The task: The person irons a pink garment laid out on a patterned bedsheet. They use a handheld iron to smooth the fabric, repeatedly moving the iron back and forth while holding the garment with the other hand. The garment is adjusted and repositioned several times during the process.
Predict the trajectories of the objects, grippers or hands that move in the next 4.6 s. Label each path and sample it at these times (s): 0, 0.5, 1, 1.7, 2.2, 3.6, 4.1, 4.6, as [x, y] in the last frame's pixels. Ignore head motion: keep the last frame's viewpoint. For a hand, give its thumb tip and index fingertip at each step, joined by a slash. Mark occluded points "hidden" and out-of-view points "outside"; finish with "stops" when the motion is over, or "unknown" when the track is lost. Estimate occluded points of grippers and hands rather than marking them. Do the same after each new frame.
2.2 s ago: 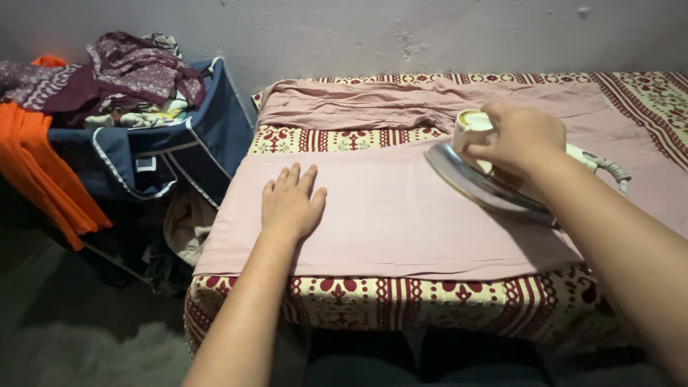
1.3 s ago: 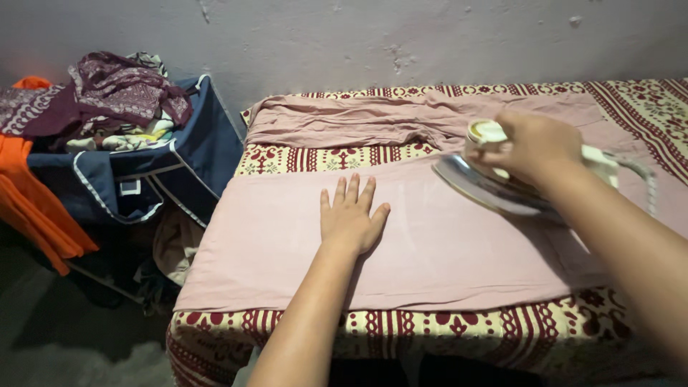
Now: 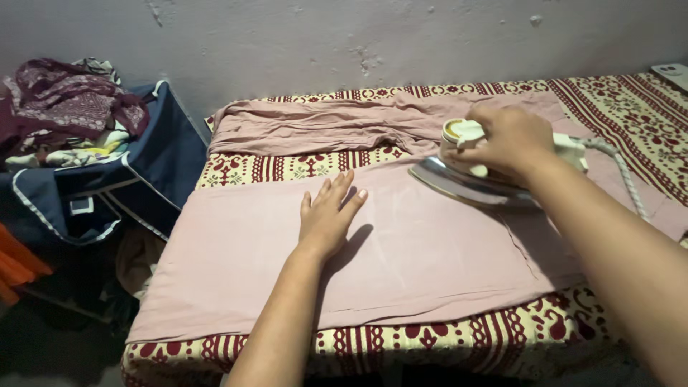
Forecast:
cream electric iron: [497, 169] [581, 196] [593, 222] [608, 213] [587, 183] [375, 203] [326, 250] [270, 192]
left hand: [366, 199]/[351, 175] [352, 192]/[353, 175] [327, 184]/[348, 165] [373, 218]/[345, 182] [369, 214]/[336, 181] [249, 239]/[217, 203] [140, 238]/[147, 222] [92, 252]/[109, 221]
right hand: [445, 162]/[470, 126] [545, 174]/[575, 144] [562, 207]/[575, 164] [590, 193]/[605, 168] [548, 163]/[594, 126] [330, 194]/[355, 167] [288, 253]/[304, 212] [218, 182]/[240, 149]

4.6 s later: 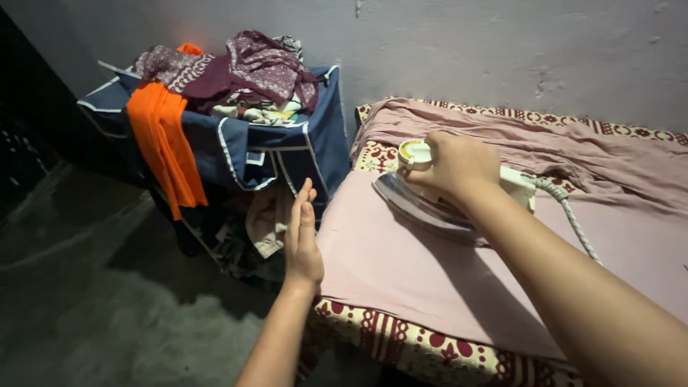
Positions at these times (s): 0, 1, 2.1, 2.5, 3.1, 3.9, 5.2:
cream electric iron: [451, 200] [423, 216] [475, 112] [528, 117] stops
pink trousers: [554, 236] [554, 236] [554, 236] [554, 236] [548, 220] [528, 231] [612, 266]
left hand: [302, 206]/[307, 182] [271, 209]/[283, 179] [390, 210]/[371, 185] [395, 216]/[375, 190] [405, 313]/[399, 283] [382, 300]/[378, 295] [661, 385]/[649, 384]
right hand: [405, 176]/[431, 151] [375, 204]/[404, 183] [494, 79]/[509, 75] [576, 96]/[566, 96] [436, 200]/[432, 191] [415, 192]/[397, 187] [585, 219]/[560, 208]

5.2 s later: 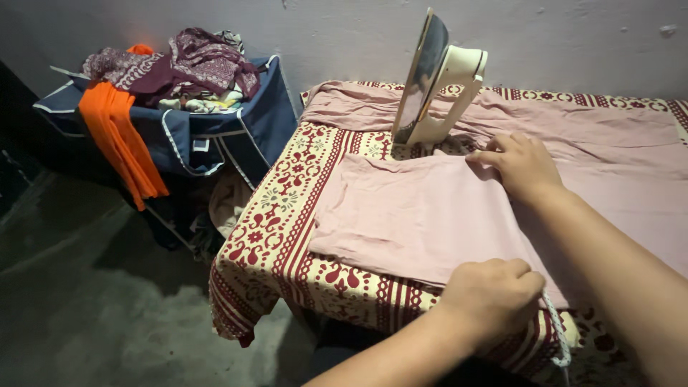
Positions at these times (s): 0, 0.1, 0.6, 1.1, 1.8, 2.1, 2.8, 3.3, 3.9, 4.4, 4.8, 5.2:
cream electric iron: [435, 86] [435, 86] [435, 86] [446, 97] [436, 110] [474, 141] [426, 186] [429, 192] [431, 171] [450, 217] [449, 201] [425, 203]
pink trousers: [500, 204] [503, 205] [535, 186] [501, 181] [485, 167] [503, 190] [497, 182] stops
left hand: [530, 296]/[521, 296] [547, 292]/[533, 295] [395, 216]/[376, 183] [372, 176]/[371, 164] [358, 167]/[356, 163] [342, 162]/[352, 159] [335, 177]/[337, 167] [338, 177]/[336, 163] [370, 221]/[352, 197] [357, 244]/[344, 197] [357, 244]/[355, 204] [358, 243]/[355, 203]
right hand: [493, 170]/[472, 163] [493, 170]/[473, 162] [461, 199]/[468, 166] [470, 119]/[482, 99] [432, 82]/[437, 71] [466, 108]/[464, 95] [396, 187]/[418, 152] [403, 194]/[427, 164] [393, 162]/[417, 134] [416, 186]/[449, 151] [420, 172]/[447, 140] [401, 169]/[423, 135]

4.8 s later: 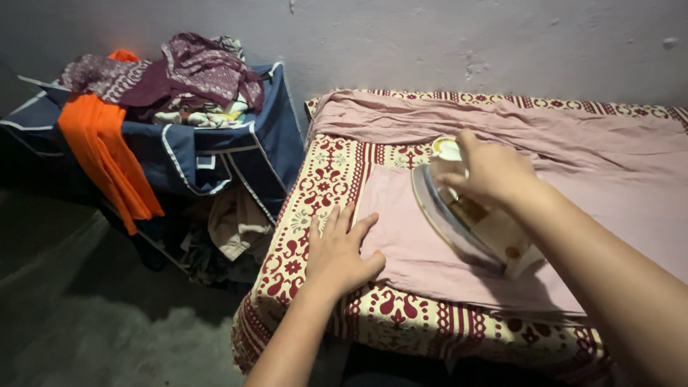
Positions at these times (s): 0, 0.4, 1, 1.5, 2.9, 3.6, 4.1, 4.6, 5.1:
cream electric iron: [473, 212] [449, 215] [458, 243] [434, 199] [453, 283] [505, 307] [410, 258] [482, 298] [401, 272]
left hand: [379, 258]/[373, 216] [379, 257]/[373, 214] [376, 254]/[370, 218] [370, 255]/[359, 209] [326, 244]/[317, 213] [353, 292]/[339, 284] [317, 258]/[308, 248] [315, 266]/[304, 230] [279, 259]/[286, 219]
right hand: [440, 182]/[466, 149] [421, 180]/[442, 144] [422, 220]/[439, 173] [400, 184]/[420, 140] [433, 280]/[411, 216] [486, 321]/[455, 239] [388, 255]/[366, 198] [467, 309]/[430, 231] [378, 280]/[356, 214]

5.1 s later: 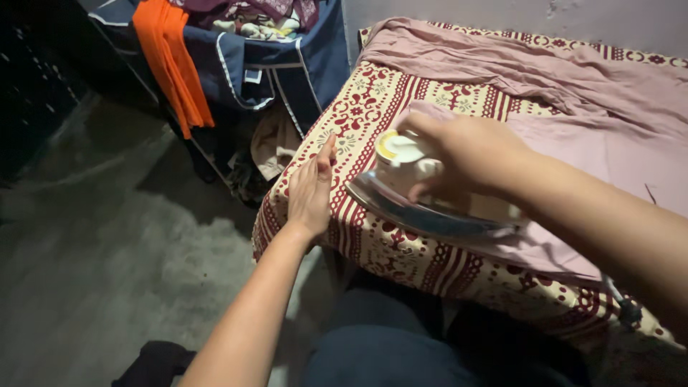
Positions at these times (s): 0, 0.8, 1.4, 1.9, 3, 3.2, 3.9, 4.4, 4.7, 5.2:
cream electric iron: [439, 197] [453, 180] [509, 185] [535, 206] [587, 213] [593, 171] [556, 165] [559, 177] [555, 166] [551, 181]
pink trousers: [575, 142] [575, 142] [575, 142] [575, 142] [575, 142] [575, 142] [563, 196] [566, 200] [559, 201] [637, 95]
left hand: [319, 164]/[329, 134] [360, 172]/[346, 148] [415, 212]/[371, 145] [409, 216]/[376, 142] [436, 180]/[421, 137] [465, 193]/[446, 149] [448, 201]/[421, 154] [443, 175]/[415, 160] [454, 181]/[426, 137] [466, 201]/[416, 138]
right hand: [414, 201]/[402, 132] [423, 179]/[420, 108] [493, 174]/[491, 117] [509, 200]/[504, 131] [560, 196]/[569, 137] [561, 154]/[596, 88] [525, 159]/[545, 90] [535, 171]/[547, 103] [526, 162]/[545, 93] [527, 179]/[536, 116]

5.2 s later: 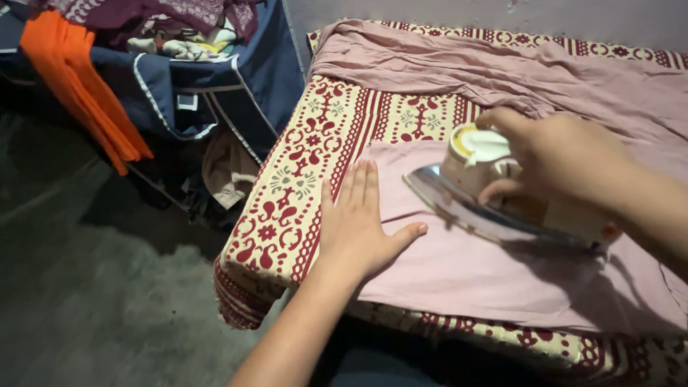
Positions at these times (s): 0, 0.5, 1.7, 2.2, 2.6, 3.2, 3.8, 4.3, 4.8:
cream electric iron: [511, 199] [448, 162] [520, 254] [476, 151] [487, 248] [465, 161] [462, 166] [456, 245] [445, 142]
left hand: [424, 228]/[365, 162] [424, 237]/[346, 156] [375, 129]/[384, 146] [347, 123]/[371, 124] [304, 117]/[362, 113] [297, 114]/[354, 106] [279, 114]/[343, 103] stops
right hand: [485, 199]/[489, 127] [424, 165]/[425, 94] [492, 267]/[476, 177] [446, 148]/[456, 73] [462, 266]/[438, 182] [427, 162]/[428, 89] [432, 160]/[435, 96] [435, 267]/[409, 180] [410, 135]/[416, 62]

